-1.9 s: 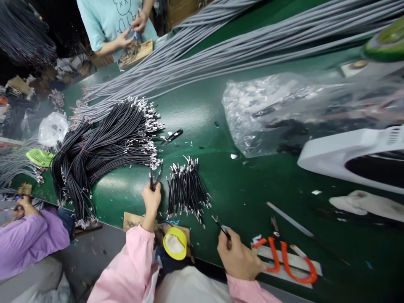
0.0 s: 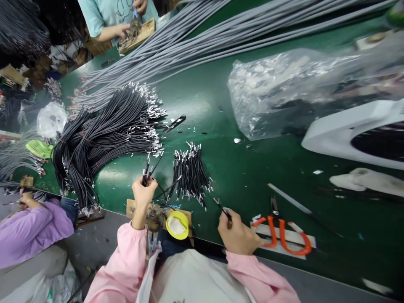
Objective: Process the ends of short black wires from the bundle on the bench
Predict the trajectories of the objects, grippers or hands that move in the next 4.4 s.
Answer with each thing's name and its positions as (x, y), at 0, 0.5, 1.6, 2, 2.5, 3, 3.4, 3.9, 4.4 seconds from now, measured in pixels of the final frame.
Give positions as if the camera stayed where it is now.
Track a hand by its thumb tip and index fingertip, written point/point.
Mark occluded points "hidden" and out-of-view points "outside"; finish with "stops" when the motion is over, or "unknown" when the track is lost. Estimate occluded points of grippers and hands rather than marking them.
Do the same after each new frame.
small bunch of short black wires: (147, 173) (144, 174) (170, 168) hidden hidden hidden hidden hidden hidden
single short black wire: (227, 214) (226, 213) (225, 212) (224, 213) (228, 253) outside (193, 302) outside outside
left hand: (154, 180)/(152, 181) (152, 180)/(150, 179) (175, 179)/(165, 168) (179, 178)/(171, 167) (215, 237)/(220, 239) (217, 290)/(217, 284) (189, 296)/(192, 293) outside outside
right hand: (225, 209)/(230, 210) (225, 208)/(229, 210) (226, 208)/(229, 209) (220, 208)/(226, 209) (219, 244)/(213, 234) outside/(225, 286) (200, 302)/outside outside outside

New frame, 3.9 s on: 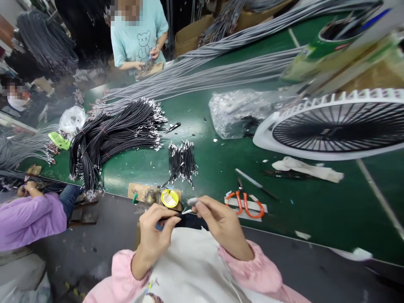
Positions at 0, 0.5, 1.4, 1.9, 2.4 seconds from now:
single short black wire: (170, 216) (176, 219) (154, 179) (162, 179) (157, 168)
left hand: (177, 218)/(179, 218) (182, 220)/(184, 222) (158, 188)/(158, 187) (165, 180)/(161, 185) (162, 172)/(160, 177)
right hand: (198, 203)/(193, 210) (186, 213)/(185, 214) (196, 190)/(197, 191) (194, 184)/(198, 189) (197, 181)/(198, 187)

